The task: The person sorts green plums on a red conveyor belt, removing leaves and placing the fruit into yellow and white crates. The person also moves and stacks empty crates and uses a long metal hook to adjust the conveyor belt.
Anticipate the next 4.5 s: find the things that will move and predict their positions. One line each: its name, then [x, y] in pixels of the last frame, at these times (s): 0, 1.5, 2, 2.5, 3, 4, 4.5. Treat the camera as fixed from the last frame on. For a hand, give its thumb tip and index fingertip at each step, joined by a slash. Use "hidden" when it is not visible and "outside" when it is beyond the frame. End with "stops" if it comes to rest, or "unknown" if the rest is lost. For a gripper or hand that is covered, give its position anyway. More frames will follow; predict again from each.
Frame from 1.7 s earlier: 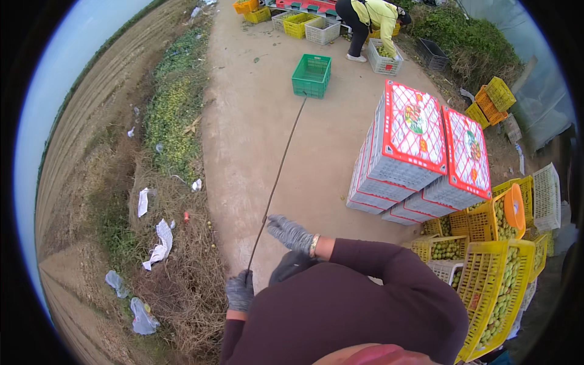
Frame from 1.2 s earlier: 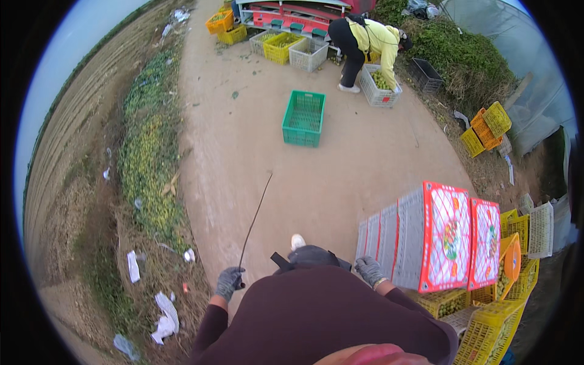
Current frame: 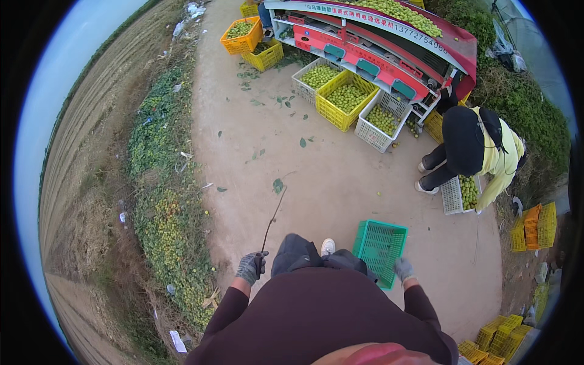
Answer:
long metal hook with T-handle: [272, 222] [382, 64] [406, 72] [447, 86] [450, 98] hidden hidden
left hand: [262, 253]/[268, 254] [321, 75]/[321, 78] [341, 78]/[344, 81] [363, 83]/[361, 85] [364, 89]/[362, 91] [440, 127]/[437, 129] [501, 149]/[498, 149]
right hand: [393, 264]/[393, 265] [377, 50]/[375, 51] [395, 54]/[395, 55] [442, 86]/[443, 90] [445, 100]/[446, 103] [480, 180]/[477, 184] [514, 197]/[511, 199]

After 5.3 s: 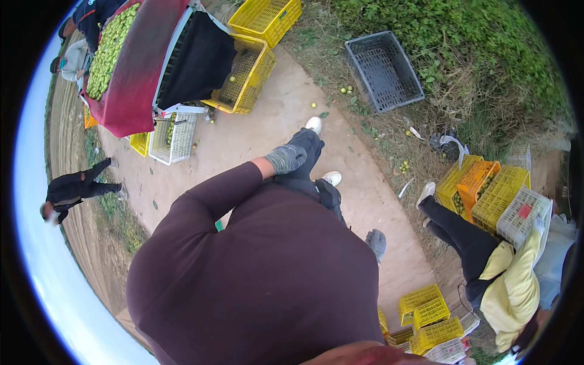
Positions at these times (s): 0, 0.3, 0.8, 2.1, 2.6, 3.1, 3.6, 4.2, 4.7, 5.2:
left hand: [305, 159]/[303, 157] [302, 134]/[300, 134] [338, 100]/[337, 98] [330, 133]/[326, 131] [254, 182]/[256, 181] [223, 196]/[228, 197] [195, 216]/[200, 217] [147, 213]/[150, 212] [121, 191]/[123, 190] [106, 179]/[109, 178]
right hand: [376, 230]/[373, 230] [367, 210]/[366, 208] [371, 213]/[371, 212] [404, 191]/[403, 193] [386, 136]/[385, 132] [200, 81]/[204, 83] [95, 116]/[94, 115] [109, 111]/[109, 98] [117, 108]/[115, 97] [117, 140]/[117, 133]

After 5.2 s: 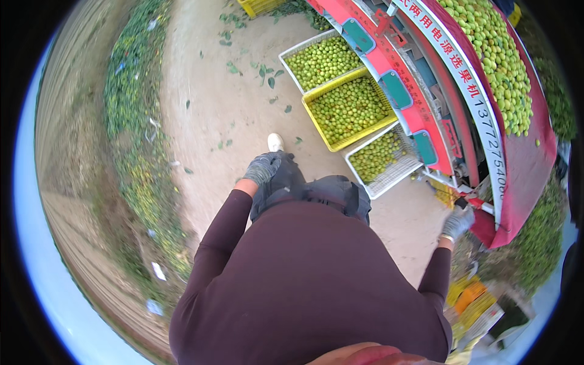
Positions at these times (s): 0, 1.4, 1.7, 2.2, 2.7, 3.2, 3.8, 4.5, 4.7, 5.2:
teal and red chute flap: [359, 36] [359, 36] [359, 36] [359, 36] [371, 54] hidden hidden hidden hidden hidden
left hand: [279, 160]/[279, 159] [279, 106]/[281, 106] [279, 109]/[281, 108] [278, 113]/[279, 114] [280, 117]/[280, 117] [280, 120]/[282, 120] [279, 85]/[285, 88] [262, 91]/[264, 94] [245, 90]/[246, 93] [232, 65]/[233, 69]
right hand: [458, 205]/[468, 204] [336, 47]/[350, 52] [318, 56]/[329, 53] [303, 74]/[312, 68] [386, 59]/[388, 61] [350, 68]/[350, 68] [297, 80]/[291, 76] [292, 102]/[292, 101] [286, 108]/[286, 109] [297, 150]/[295, 154]

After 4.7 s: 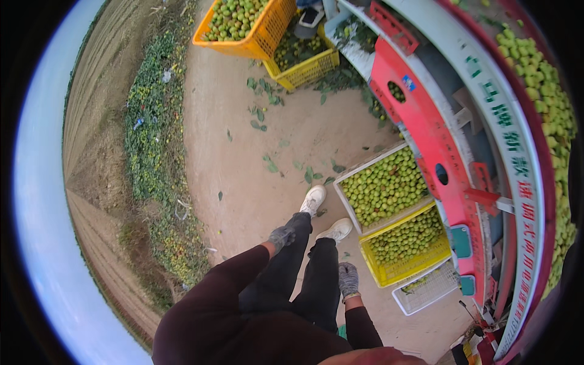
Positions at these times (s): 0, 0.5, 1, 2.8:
green plastic crate: [343, 332] [343, 332] [343, 332] [367, 332]
left hand: [292, 229]/[294, 232] [275, 205]/[277, 206] [281, 195]/[282, 194] outside
right hand: [341, 267]/[342, 265] [349, 319]/[347, 317] [272, 316]/[271, 314] outside

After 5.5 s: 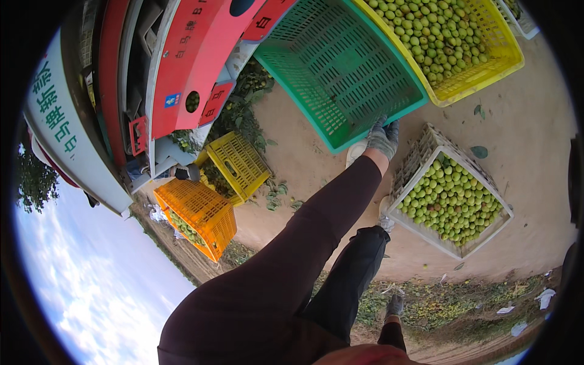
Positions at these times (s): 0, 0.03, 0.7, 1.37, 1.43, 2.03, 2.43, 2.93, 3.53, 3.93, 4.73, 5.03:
green plastic crate: [339, 71] [339, 70] [325, 49] stops
teal and red chute flap: [267, 18] [267, 18] [284, 15] [258, 4] [251, 2] stops
left hand: [377, 118]/[378, 117] [379, 114]/[381, 114] [266, 32]/[256, 44] [237, 42]/[244, 39] [230, 40]/[234, 33] unknown
right hand: [397, 291]/[397, 292] [393, 293]/[393, 294] [382, 302]/[380, 303] [398, 307]/[396, 307] [403, 306]/[401, 307] [502, 298]/[493, 299] unknown

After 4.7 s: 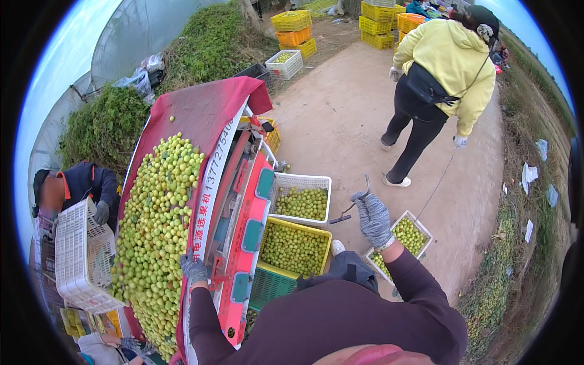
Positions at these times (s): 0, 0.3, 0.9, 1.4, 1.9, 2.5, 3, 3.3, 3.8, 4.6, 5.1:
long metal hook with T-handle: [357, 202] [350, 200] [285, 240] [268, 285] [266, 298] [344, 237] [352, 206] [348, 202] [312, 170] [281, 148] [266, 157]
left hand: [197, 261]/[190, 249] [207, 259]/[198, 247] [287, 275]/[269, 265] [263, 333]/[259, 330] [262, 341]/[260, 338] [353, 296]/[354, 293] [402, 226]/[407, 228] [390, 201]/[394, 201] [353, 142]/[357, 145] [283, 110]/[281, 110] [265, 127]/[262, 131]
right hand: [359, 202]/[355, 197] [349, 194]/[344, 192] [263, 268]/[257, 268] [246, 343]/[240, 342] [281, 343]/[277, 339] [349, 294]/[347, 282] [407, 247]/[407, 244] [402, 230]/[402, 228] [373, 173]/[373, 171] [415, 133]/[416, 136] [383, 110]/[384, 113]

